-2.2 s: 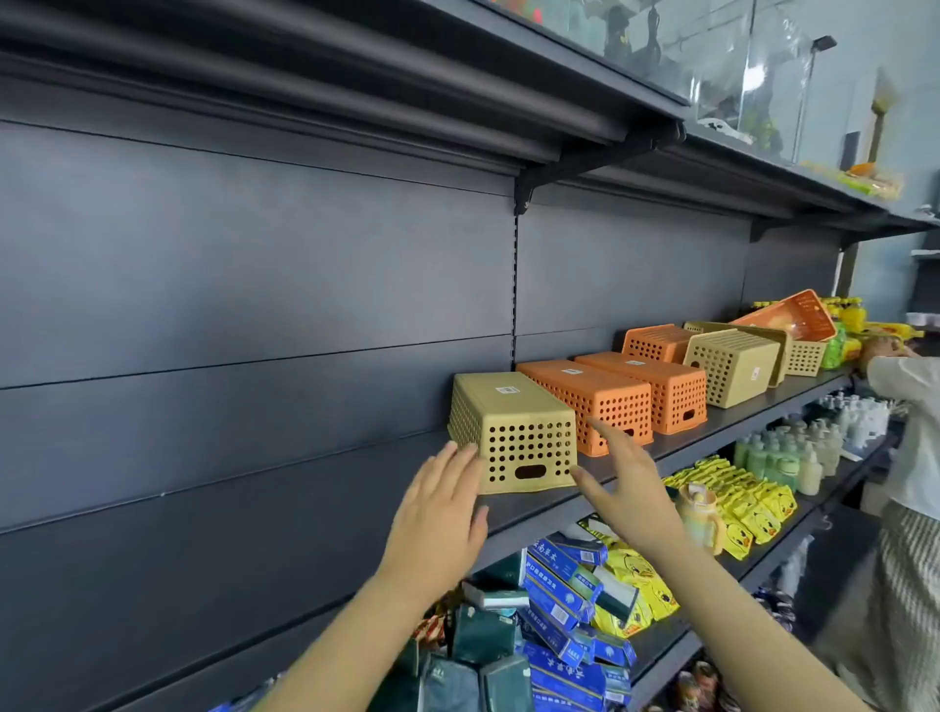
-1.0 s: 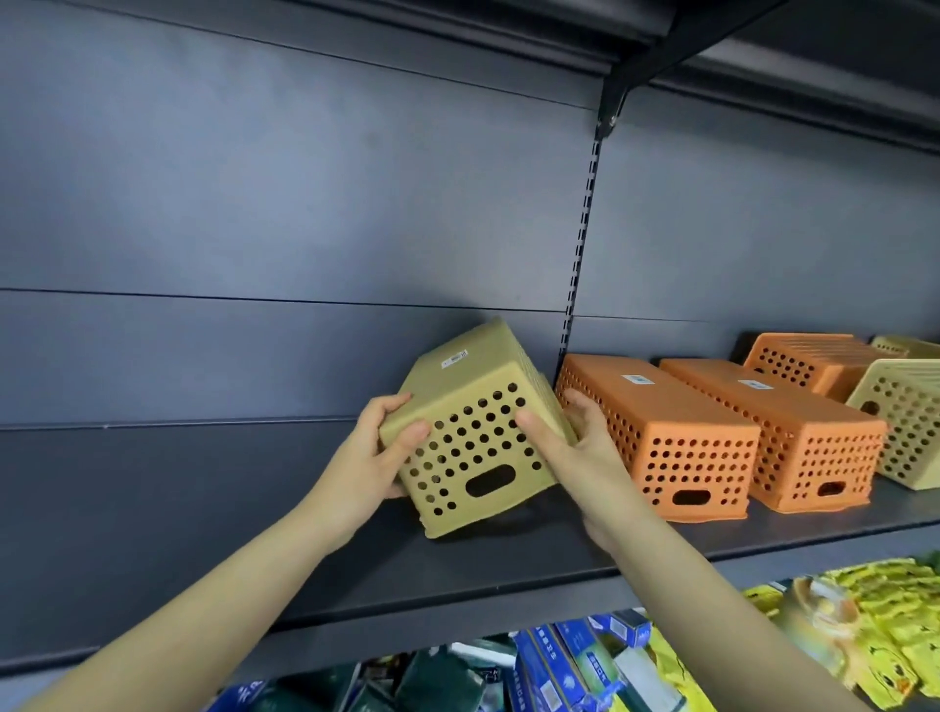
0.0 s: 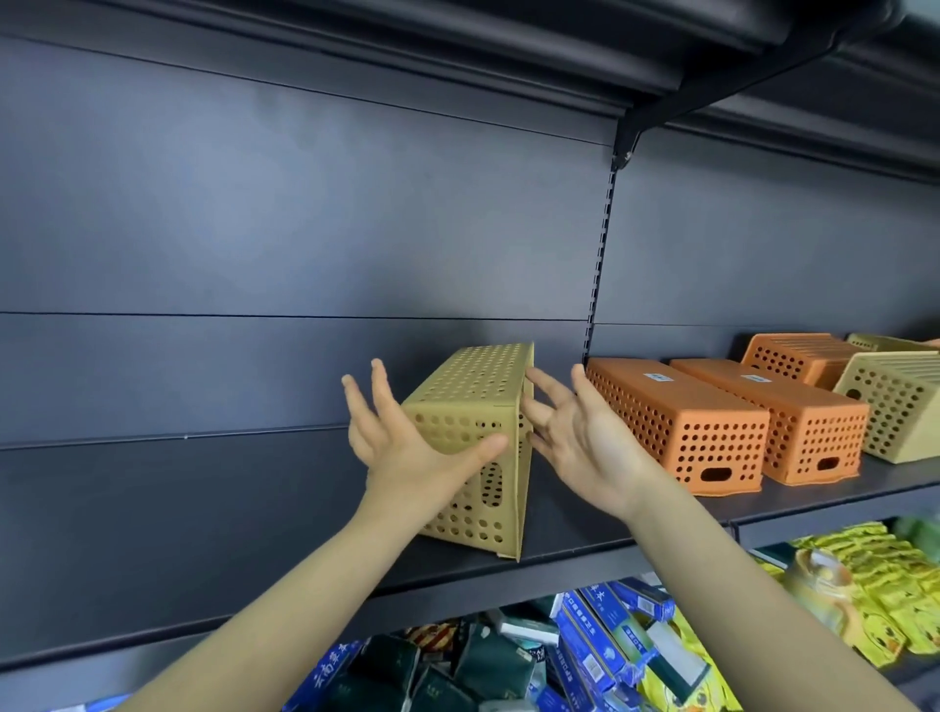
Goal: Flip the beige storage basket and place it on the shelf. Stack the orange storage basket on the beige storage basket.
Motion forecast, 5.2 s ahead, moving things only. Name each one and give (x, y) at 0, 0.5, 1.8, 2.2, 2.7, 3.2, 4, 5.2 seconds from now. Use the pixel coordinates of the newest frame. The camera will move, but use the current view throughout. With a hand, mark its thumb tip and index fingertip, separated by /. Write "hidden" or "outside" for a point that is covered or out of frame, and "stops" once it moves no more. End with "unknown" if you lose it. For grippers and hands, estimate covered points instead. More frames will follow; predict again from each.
beige perforated storage basket: (473, 440) (461, 433) (552, 431) (551, 435) (547, 434) (548, 435) (546, 453) (546, 453)
orange perforated storage basket: (680, 423) (680, 423) (680, 423) (672, 430) (686, 424) (714, 364) (585, 322) (546, 376)
left hand: (506, 435)/(376, 353) (465, 415)/(394, 367) (606, 404)/(565, 422) (607, 401)/(561, 432) (604, 401)/(560, 433) (601, 401)/(559, 416) (492, 321)/(460, 316) (457, 354)/(465, 342)
right hand: (571, 364)/(519, 367) (537, 365)/(505, 364) (702, 411)/(739, 402) (716, 441)/(715, 420) (738, 384)/(726, 411) (764, 371)/(763, 325) (692, 416)/(672, 291) (625, 378)/(638, 350)

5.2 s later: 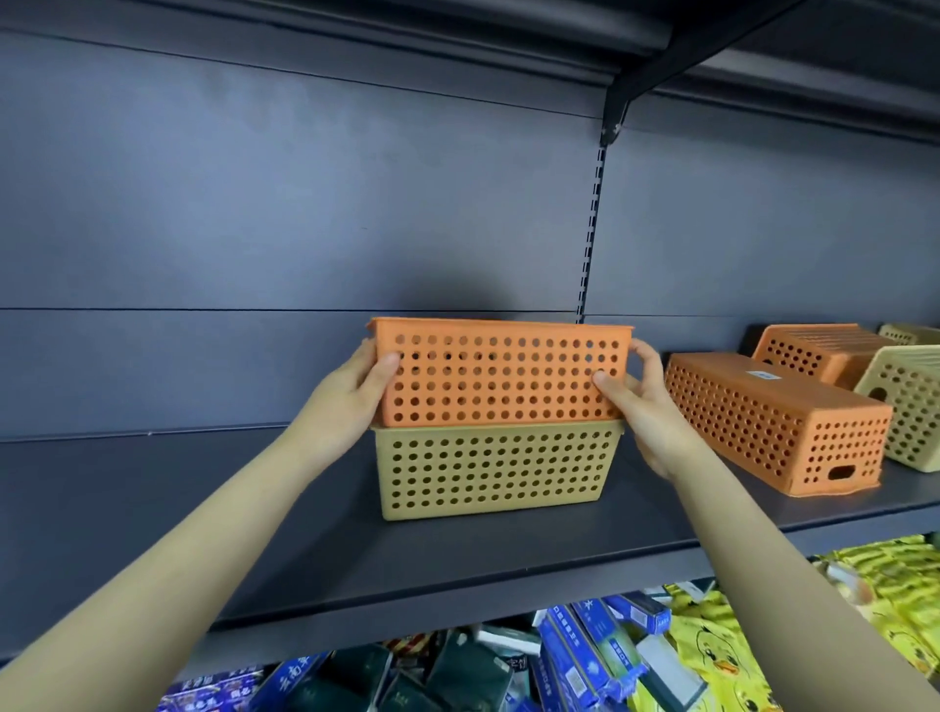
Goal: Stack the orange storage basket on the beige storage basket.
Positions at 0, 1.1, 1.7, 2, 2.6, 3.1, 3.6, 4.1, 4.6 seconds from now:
beige perforated storage basket: (496, 468) (610, 445) (651, 437) stops
orange perforated storage basket: (502, 373) (613, 381) (673, 382) stops
orange perforated storage basket: (778, 421) (778, 421) (778, 421) (796, 423) (852, 315) (776, 241) (633, 308) (640, 334) (636, 341)
left hand: (395, 350)/(410, 336) (555, 406)/(500, 355) (790, 442)/(761, 397) (802, 396)/(748, 402) (792, 371)/(765, 343) (780, 300)/(676, 266) (582, 331)/(536, 314) (592, 364)/(552, 359) (607, 375)/(576, 371)
right hand: (596, 375)/(614, 344) (713, 374)/(728, 363) (816, 402)/(816, 387) (853, 409)/(824, 412) outside/(887, 358) (817, 324)/(816, 289) (708, 337)/(703, 289) (702, 337)/(712, 286) (693, 348)/(701, 307)

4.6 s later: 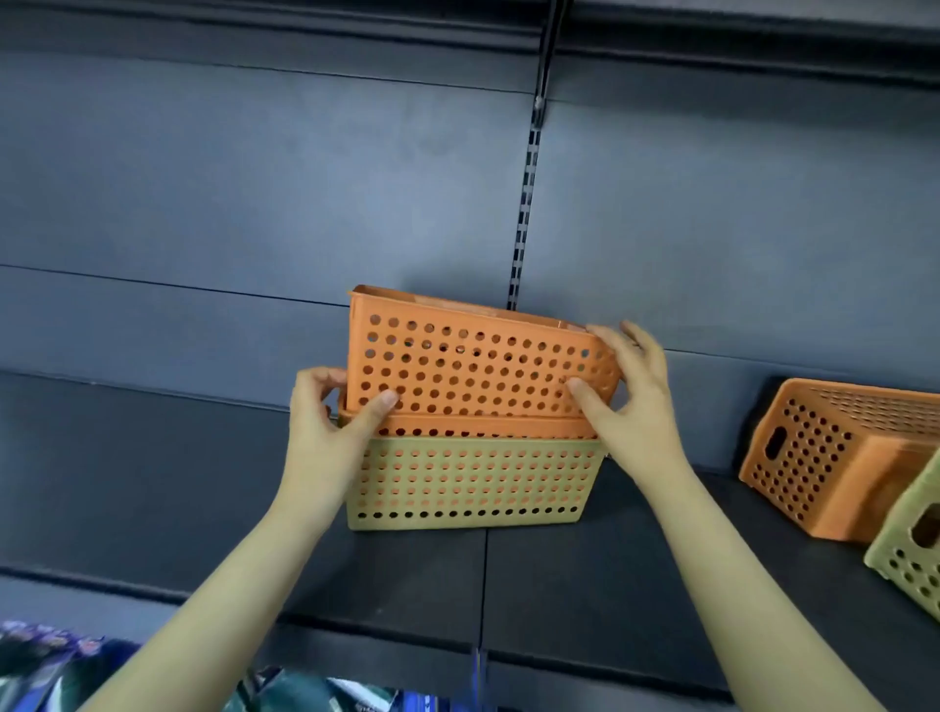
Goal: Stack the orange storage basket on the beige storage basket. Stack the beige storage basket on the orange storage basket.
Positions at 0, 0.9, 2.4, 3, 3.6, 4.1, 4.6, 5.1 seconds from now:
beige perforated storage basket: (473, 482) (477, 471) (645, 530) (764, 564) (747, 561) (720, 542) (665, 511) (615, 487)
orange perforated storage basket: (473, 426) (478, 419) (649, 485) (778, 507) (766, 501) (724, 492) (661, 457) (619, 433)
orange perforated storage basket: (477, 360) (478, 384) (652, 426) (756, 439) (738, 434) (702, 433) (646, 413) (602, 405)
beige perforated storage basket: (911, 539) (911, 539) (911, 539) (911, 539) outside outside outside (746, 332)
left hand: (398, 393)/(359, 381) (360, 377)/(370, 377) (665, 549)/(590, 471) (863, 576)/(820, 487) (867, 544)/(777, 460) (822, 583)/(756, 469) (654, 530)/(627, 436) (536, 464)/(513, 365)
right hand: (568, 383)/(584, 329) (549, 434)/(605, 372) (774, 484)/(771, 471) outside outside outside outside (684, 330)/(707, 290)

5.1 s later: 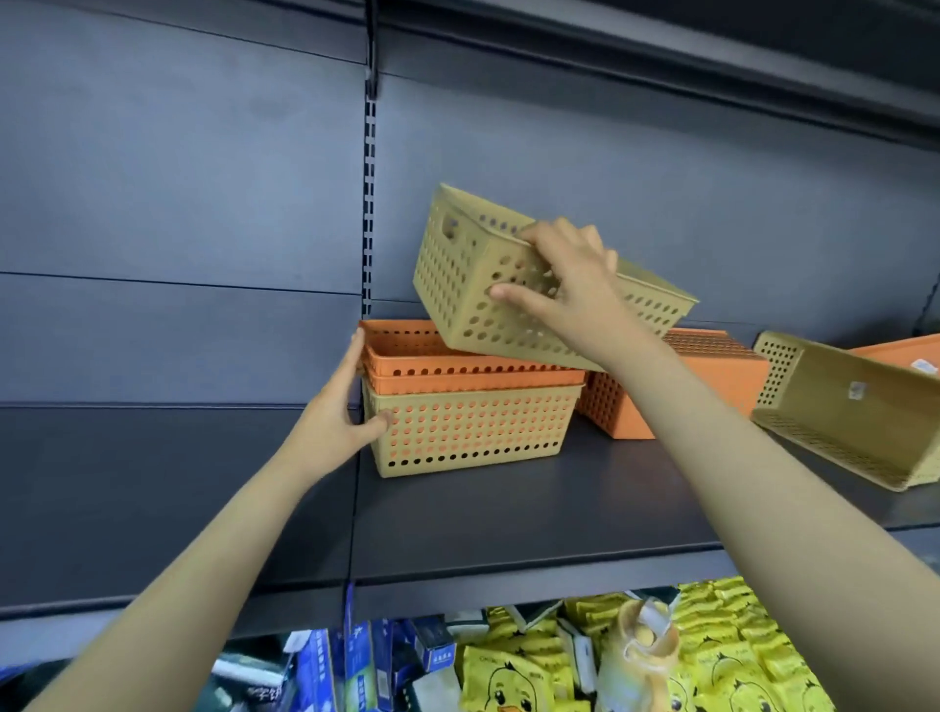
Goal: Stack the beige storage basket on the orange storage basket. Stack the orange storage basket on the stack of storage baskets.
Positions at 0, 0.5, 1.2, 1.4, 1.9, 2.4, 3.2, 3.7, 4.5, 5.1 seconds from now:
beige perforated storage basket: (470, 429) (460, 424) (458, 425) (461, 426) (458, 422) (443, 420) stops
orange perforated storage basket: (470, 382) (454, 381) (453, 381) (463, 383) (459, 378) (441, 378) stops
orange perforated storage basket: (455, 360) (453, 363) (454, 364) (461, 367) (457, 361) (434, 361) stops
beige perforated storage basket: (543, 283) (482, 291) (457, 328) (462, 329) (458, 327) (435, 327) stops
orange perforated storage basket: (683, 382) (683, 382) (683, 382) (683, 382) (683, 382) (683, 382) (699, 381) (716, 377) (713, 402) (710, 293)
left hand: (393, 415)/(363, 328) (382, 409)/(353, 343) (391, 392)/(349, 333) (409, 368)/(344, 317) (402, 375)/(353, 322) (554, 431)/(566, 381) (653, 352)/(615, 358) (665, 395)/(635, 359) (661, 373)/(627, 367) (657, 272)/(635, 241)
right hand: (491, 282)/(510, 249) (393, 290)/(401, 249) (502, 336)/(536, 297) (527, 390)/(580, 338) (522, 396)/(580, 345) (668, 378)/(666, 359) (778, 383)/(792, 365) (781, 387)/(787, 397) (775, 387)/(785, 387) (771, 304)/(784, 293)

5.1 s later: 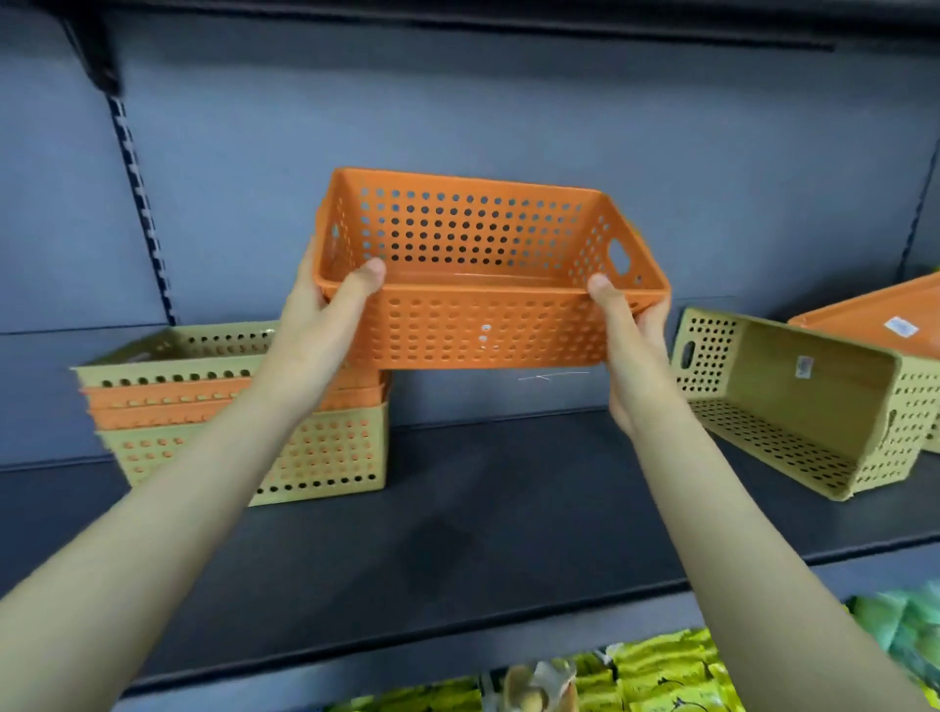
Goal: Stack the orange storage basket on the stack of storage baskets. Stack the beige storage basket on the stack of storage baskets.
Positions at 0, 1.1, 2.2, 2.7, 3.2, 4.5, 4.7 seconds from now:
orange perforated storage basket: (485, 276) (316, 307) (342, 330) (262, 325) stops
beige perforated storage basket: (801, 399) (801, 399) (801, 399) (801, 399) (801, 399) (655, 409) (662, 407)
left hand: (383, 259)/(367, 221) (87, 251)/(123, 289) (125, 320)/(134, 313) (426, 349)/(425, 326) (727, 371)/(676, 333) (578, 358)/(551, 344) (635, 352)/(574, 339)
right hand: (589, 280)/(624, 262) (300, 265)/(388, 241) (331, 310)/(365, 287) (582, 310)/(606, 288) (902, 377)/(894, 359) (808, 350)/(759, 359) (827, 345)/(785, 342)

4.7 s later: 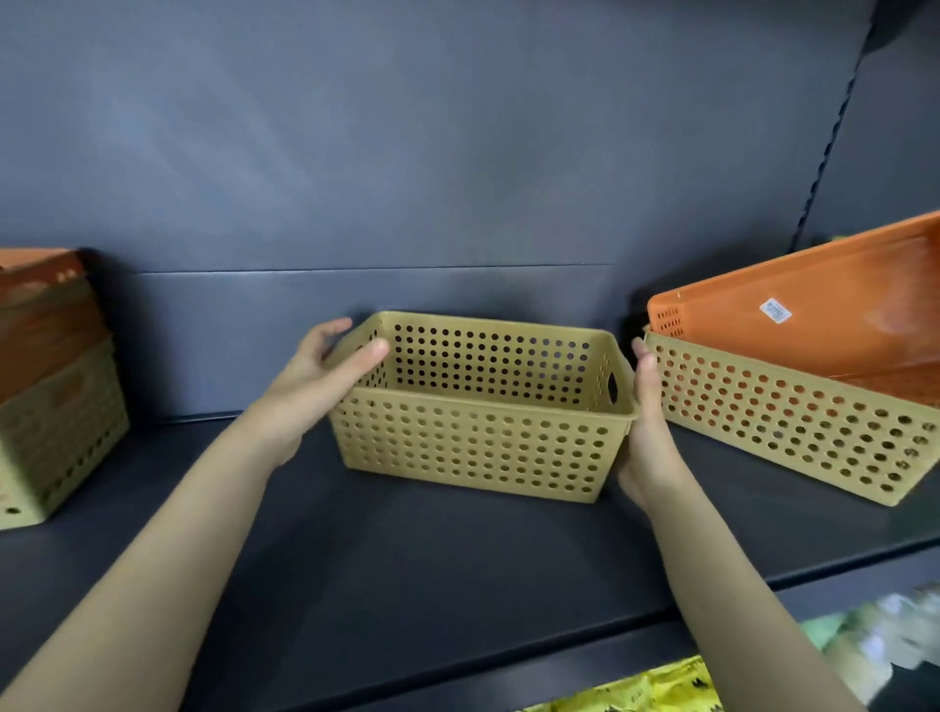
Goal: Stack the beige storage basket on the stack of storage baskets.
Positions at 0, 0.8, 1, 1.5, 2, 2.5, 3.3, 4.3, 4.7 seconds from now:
beige perforated storage basket: (44, 437) (44, 437) (44, 437) (44, 437) (44, 437) (44, 437) (44, 437) (256, 470) (449, 468)
orange perforated storage basket: (44, 360) (44, 360) (44, 360) (44, 360) (44, 360) (44, 360) (44, 360) (166, 422) (447, 417)
orange perforated storage basket: (41, 333) (41, 333) (41, 333) (41, 333) (41, 333) (41, 333) (41, 333) (166, 390) (446, 389)
beige perforated storage basket: (38, 304) (38, 304) (38, 304) (38, 304) (38, 304) (38, 304) (38, 304) (165, 358) (441, 357)
orange perforated storage basket: (35, 272) (35, 272) (35, 272) (35, 272) (35, 272) (35, 272) (35, 272) (314, 316) (454, 317)
beige perforated storage basket: (482, 404) (496, 409) (492, 419) outside outside outside outside (101, 273) (424, 279)
left hand: (388, 344)/(359, 317) (402, 409)/(375, 352) (416, 409)/(403, 378) outside outside outside outside outside (342, 371)/(260, 246)
right hand: (641, 342)/(620, 330) (573, 402)/(592, 375) (580, 392)/(608, 370) (270, 270)/(352, 227) outside outside outside (321, 296)/(404, 257) (575, 319)/(618, 263)

